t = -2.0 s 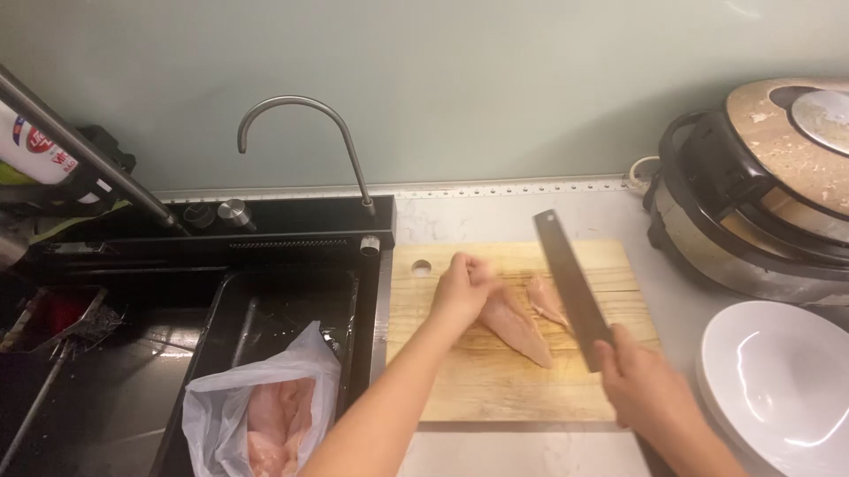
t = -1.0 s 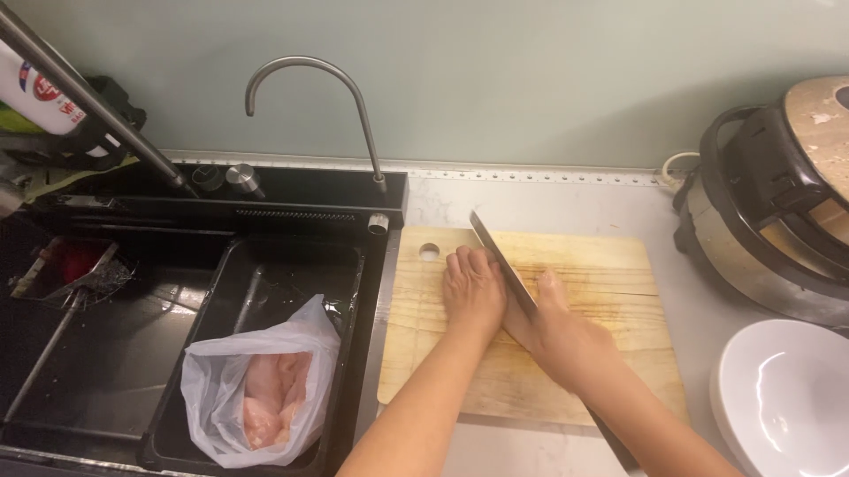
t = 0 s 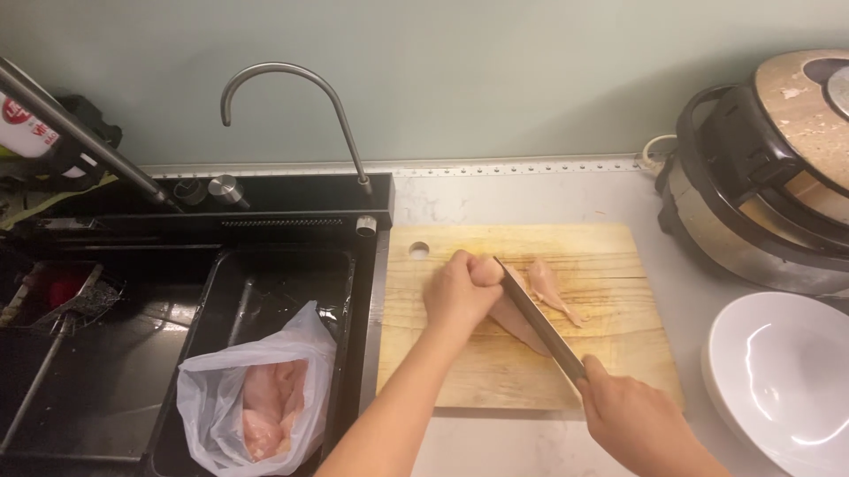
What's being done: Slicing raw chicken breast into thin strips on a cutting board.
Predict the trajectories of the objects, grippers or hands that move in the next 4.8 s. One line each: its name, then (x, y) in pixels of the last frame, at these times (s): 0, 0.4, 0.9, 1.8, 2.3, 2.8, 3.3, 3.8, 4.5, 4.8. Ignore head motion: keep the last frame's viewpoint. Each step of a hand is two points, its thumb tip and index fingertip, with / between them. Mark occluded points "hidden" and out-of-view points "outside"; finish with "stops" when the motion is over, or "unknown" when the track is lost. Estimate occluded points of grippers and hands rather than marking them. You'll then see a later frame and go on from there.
cleaver knife with dark handle: (557, 347) (559, 310) (597, 294) (489, 265) (506, 296) (541, 343) (504, 294) (526, 310) (538, 307) (499, 307)
raw chicken breast piece: (511, 314) (526, 283) (497, 295) (493, 297) (497, 301) (495, 300) (492, 302) (509, 276) (486, 296) (474, 292)
left hand: (493, 289)/(477, 277) (533, 282)/(513, 256) (492, 258)/(477, 252) (470, 253)/(464, 255) (471, 249)/(467, 254) (466, 246)/(462, 254) (478, 275)/(467, 273) (523, 279)/(509, 269) (463, 264)/(460, 268) (452, 276)/(450, 273)
right hand: (586, 387)/(595, 384) (560, 339)/(575, 339) (613, 330)/(614, 316) (505, 295)/(513, 290) (528, 316)/(542, 251) (573, 384)/(586, 384) (523, 322)/(536, 306) (541, 330)/(549, 261) (561, 345)/(562, 339) (525, 341)/(539, 345)

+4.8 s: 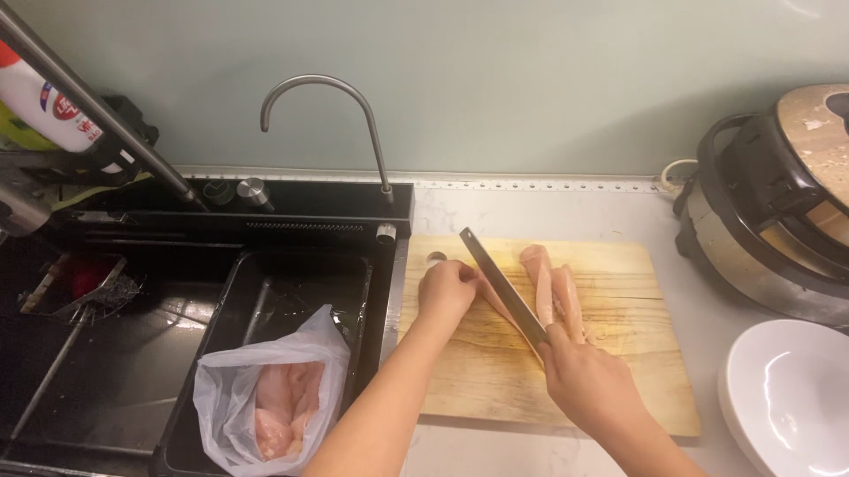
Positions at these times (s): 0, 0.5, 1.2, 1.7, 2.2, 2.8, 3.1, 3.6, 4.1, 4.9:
cleaver knife with dark handle: (520, 315) (508, 299) (498, 281) (531, 331) (545, 346) (619, 306) (646, 315) (554, 324) (526, 321) (578, 308)
raw chicken breast piece: (495, 299) (497, 299) (493, 297) (504, 306) (513, 308) (491, 268) (526, 280) (501, 290) (492, 285) (484, 295)
left hand: (474, 283)/(471, 279) (479, 280)/(469, 278) (481, 278)/(479, 283) (494, 291)/(492, 297) (501, 286)/(496, 289) (493, 258)/(476, 222) (530, 283)/(523, 273) (485, 279)/(478, 282) (492, 282)/(484, 282) (480, 302)/(470, 299)
right hand: (546, 350)/(560, 355) (538, 332)/(549, 264) (517, 308)/(528, 305) (553, 374)/(563, 364) (570, 382)/(580, 393) (638, 343)/(644, 349) (664, 356)/(664, 357) (576, 358)/(579, 367) (551, 363)/(562, 364) (606, 370)/(597, 334)

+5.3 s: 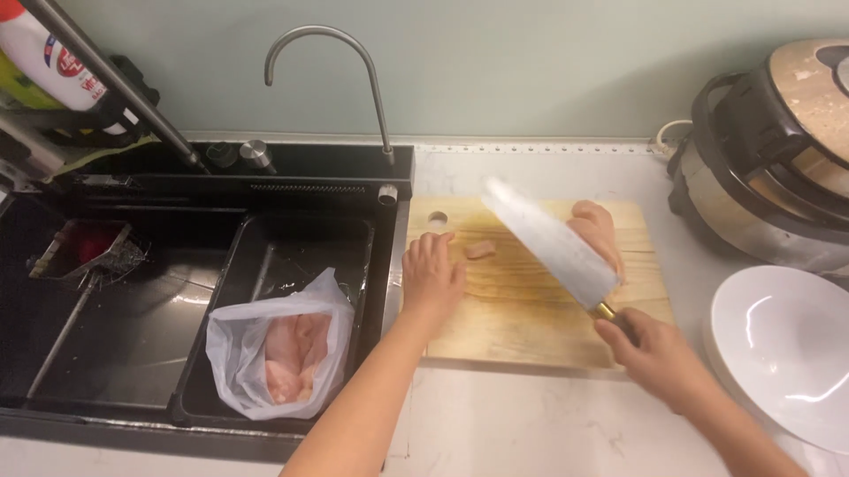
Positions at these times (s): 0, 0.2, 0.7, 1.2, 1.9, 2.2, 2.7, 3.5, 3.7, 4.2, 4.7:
cleaver knife with dark handle: (570, 261) (549, 292) (564, 282) (557, 325) (579, 312) (579, 334) (602, 284) (573, 239) (589, 259) (608, 258) (611, 255)
left hand: (461, 263)/(450, 236) (448, 267)/(446, 249) (446, 272)/(445, 259) (451, 269)/(450, 257) (452, 270)/(451, 255) (451, 269)/(450, 253) (446, 257)/(447, 236) (671, 258)/(703, 235) (750, 298)/(762, 243) (521, 244)/(525, 221) (529, 246)/(534, 223)
right hand: (601, 327)/(608, 338) (587, 352)/(604, 367) (600, 354)/(608, 379) (589, 388)/(608, 407) (618, 374)/(630, 401) (621, 396)/(635, 409) (632, 364)/(635, 374) (622, 334)/(614, 368) (629, 342)/(618, 368) (631, 314)/(618, 354) (633, 314)/(623, 353)

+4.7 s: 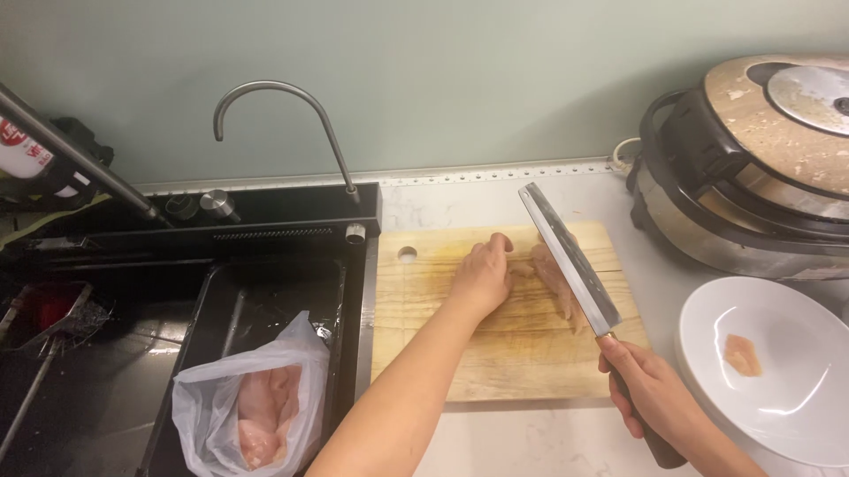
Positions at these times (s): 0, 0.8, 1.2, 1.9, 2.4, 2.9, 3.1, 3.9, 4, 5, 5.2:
cleaver knife with dark handle: (581, 278) (570, 280) (563, 283) (569, 334) (576, 361) (596, 290) (599, 282) (627, 284) (622, 282) (589, 284) (592, 277)
thin raw chicken strip: (550, 277) (550, 277) (550, 277) (550, 277) (550, 277) (550, 277) (550, 277) (570, 279) (569, 277) (492, 279) (516, 246)
small raw chicken slice: (519, 270) (493, 273) (471, 286) (471, 286) (478, 298) (482, 285) (474, 282) (766, 367) stops
left hand: (501, 273)/(503, 249) (473, 273)/(475, 244) (428, 311)/(427, 272) (430, 306)/(427, 276) (459, 303)/(455, 318) (474, 292)/(470, 275) (473, 287)/(474, 294) (559, 273)/(568, 249) (556, 268)/(562, 249) (499, 260)/(496, 271) (527, 212)/(532, 225)
right hand: (607, 339)/(602, 379) (598, 339)/(595, 378) (591, 373)/(595, 391) (608, 415)/(626, 444) (624, 432)/(641, 446) (625, 347)/(622, 396) (625, 339)/(616, 385) (621, 355)/(620, 370) (616, 360)/(615, 368) (607, 333)/(601, 359) (608, 327)/(602, 348)

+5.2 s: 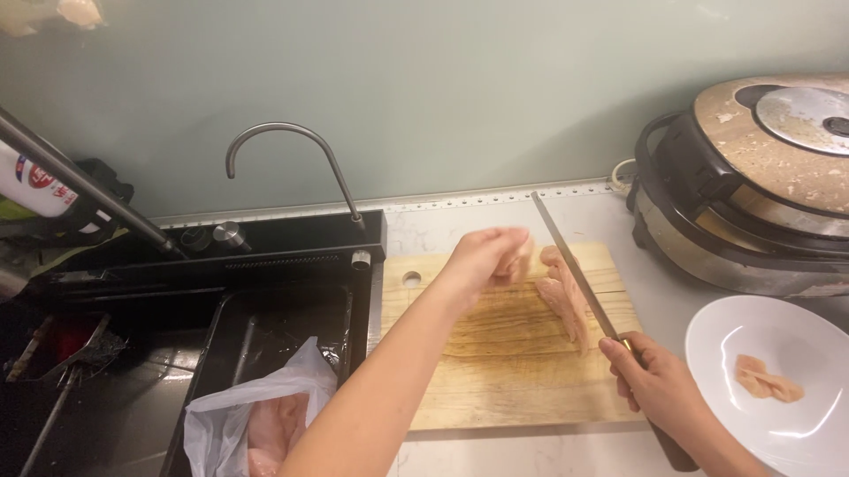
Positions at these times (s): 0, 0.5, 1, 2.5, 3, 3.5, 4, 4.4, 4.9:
cleaver knife with dark handle: (589, 294) (556, 305) (530, 322) (511, 305) (477, 322) (494, 309) (455, 312) (483, 304) (446, 320)
thin raw chicken strip: (511, 265) (478, 300) (491, 286) (459, 302) (450, 301) (448, 310) (443, 310) (437, 314) (437, 321)
left hand: (521, 233)/(527, 245) (454, 298)/(437, 299) (487, 280)/(477, 280) (444, 292)/(441, 293) (448, 300)/(443, 295) (434, 300)/(432, 305) (441, 304)/(434, 304) (412, 301)/(411, 301) (431, 311)/(424, 306)
right hand: (606, 343)/(602, 364) (586, 347)/(582, 358) (559, 359)/(563, 367) (535, 342)/(538, 354) (501, 357)/(511, 366) (520, 346)/(517, 362) (475, 342)/(483, 358) (510, 340)/(507, 353) (473, 356)/(482, 357)

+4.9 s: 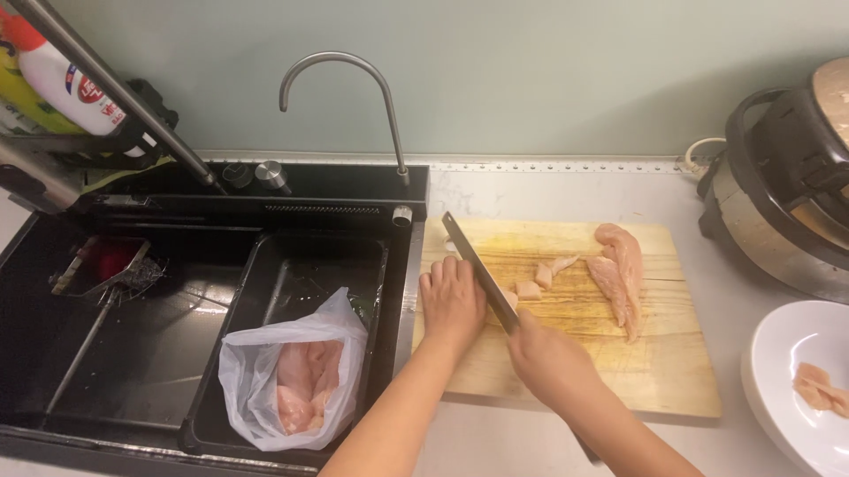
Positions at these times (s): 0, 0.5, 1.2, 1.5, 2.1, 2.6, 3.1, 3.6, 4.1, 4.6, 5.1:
cleaver knife with dark handle: (494, 294) (614, 267) (613, 274) (606, 308) (599, 339) (602, 361) (595, 360) (627, 301) (611, 289) (650, 289) (630, 294)
thin raw chicken strip: (483, 294) (495, 288) (504, 292) (504, 292) (504, 292) (504, 292) (506, 290) (508, 288) (841, 339) outside outside
left hand: (476, 283)/(469, 277) (497, 289)/(492, 289) (467, 294)/(466, 272) (462, 297)/(462, 274) (459, 300)/(459, 277) (459, 288)/(462, 261) (464, 292)/(467, 260) (504, 290)/(497, 290) (836, 324)/(825, 272) (570, 277)/(562, 258) (508, 288)/(513, 254)
right hand: (519, 335)/(527, 337) (631, 310)/(628, 300) (650, 368)/(661, 384) (645, 416)/(671, 431) (642, 428)/(671, 451) (651, 434)/(684, 455) (633, 430)/(665, 475) (647, 383)/(650, 425) (644, 379)/(655, 421) (663, 357)/(665, 399) (648, 370)/(658, 412)

